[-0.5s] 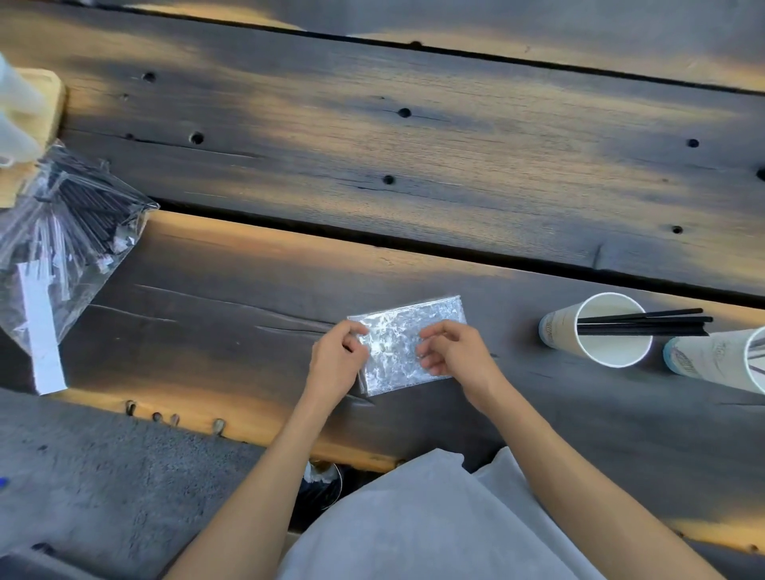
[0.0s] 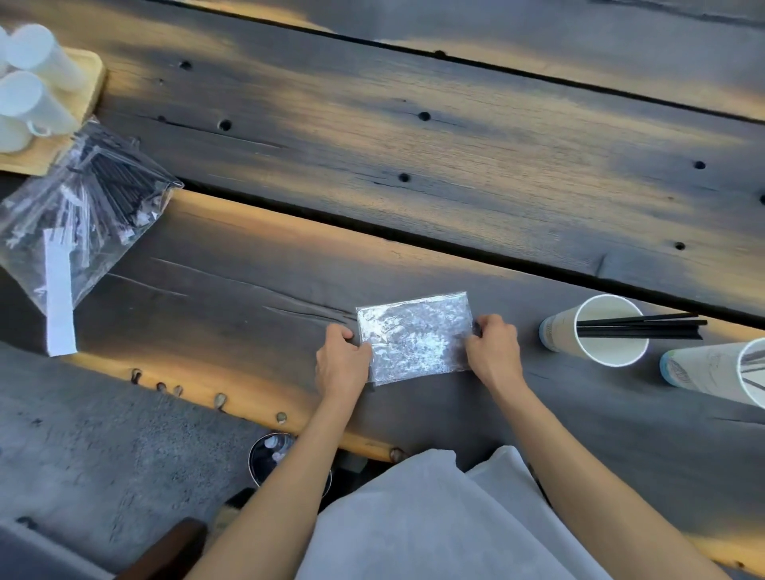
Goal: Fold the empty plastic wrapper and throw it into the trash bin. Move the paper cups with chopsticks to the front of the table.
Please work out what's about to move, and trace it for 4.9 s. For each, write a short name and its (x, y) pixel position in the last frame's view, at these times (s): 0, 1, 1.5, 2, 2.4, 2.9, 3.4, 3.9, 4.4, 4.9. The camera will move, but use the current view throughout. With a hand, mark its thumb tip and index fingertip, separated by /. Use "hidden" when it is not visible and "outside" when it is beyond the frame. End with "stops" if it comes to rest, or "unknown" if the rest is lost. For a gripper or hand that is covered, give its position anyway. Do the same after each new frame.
folded clear plastic wrapper: (415, 338) (266, 479) (269, 520) (294, 480) (293, 475) (249, 507) hidden hidden hidden hidden
left hand: (364, 343)/(352, 337) (258, 511)/(253, 511) (286, 566)/(282, 570) (326, 492)/(328, 494) (328, 483)/(339, 481) (249, 504)/(233, 508) (94, 535)/outside (724, 372)/(645, 228) outside (618, 389)/(557, 306)
right hand: (472, 338)/(471, 336) (323, 435)/(327, 435) (299, 474)/(299, 470) (297, 436)/(297, 443) (286, 445)/(288, 437) (240, 460)/(238, 434) (140, 481)/(136, 370) outside outside outside

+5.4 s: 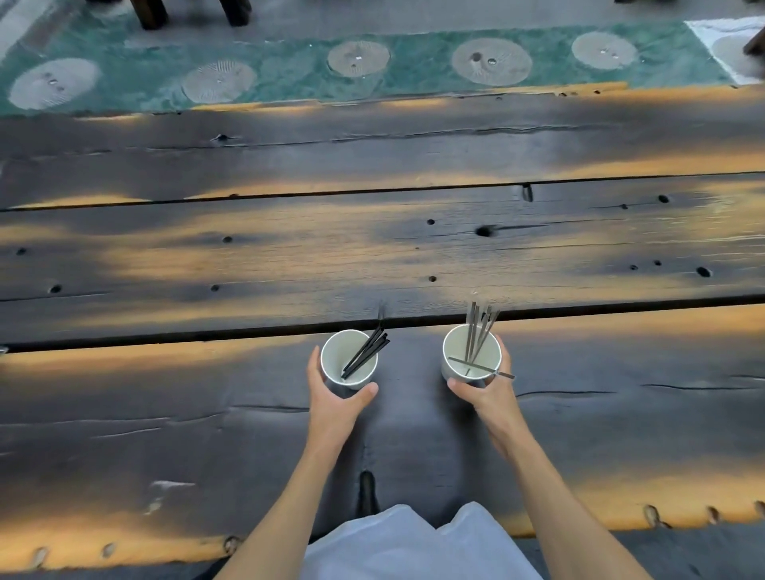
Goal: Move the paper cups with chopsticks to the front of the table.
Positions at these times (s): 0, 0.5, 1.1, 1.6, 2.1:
paper cup with black straws: (349, 364) (350, 361) (336, 245) (336, 170) (337, 160)
paper cup with wrapped straws: (470, 358) (469, 343) (438, 208) (403, 132) (395, 135)
left hand: (376, 389)/(324, 348) (379, 374)/(340, 339) (362, 247)/(327, 224) (357, 170)/(328, 150) (355, 160)/(327, 141)
right hand: (449, 389)/(483, 338) (447, 368)/(475, 334) (420, 244)/(445, 216) (392, 162)/(416, 142) (385, 159)/(409, 142)

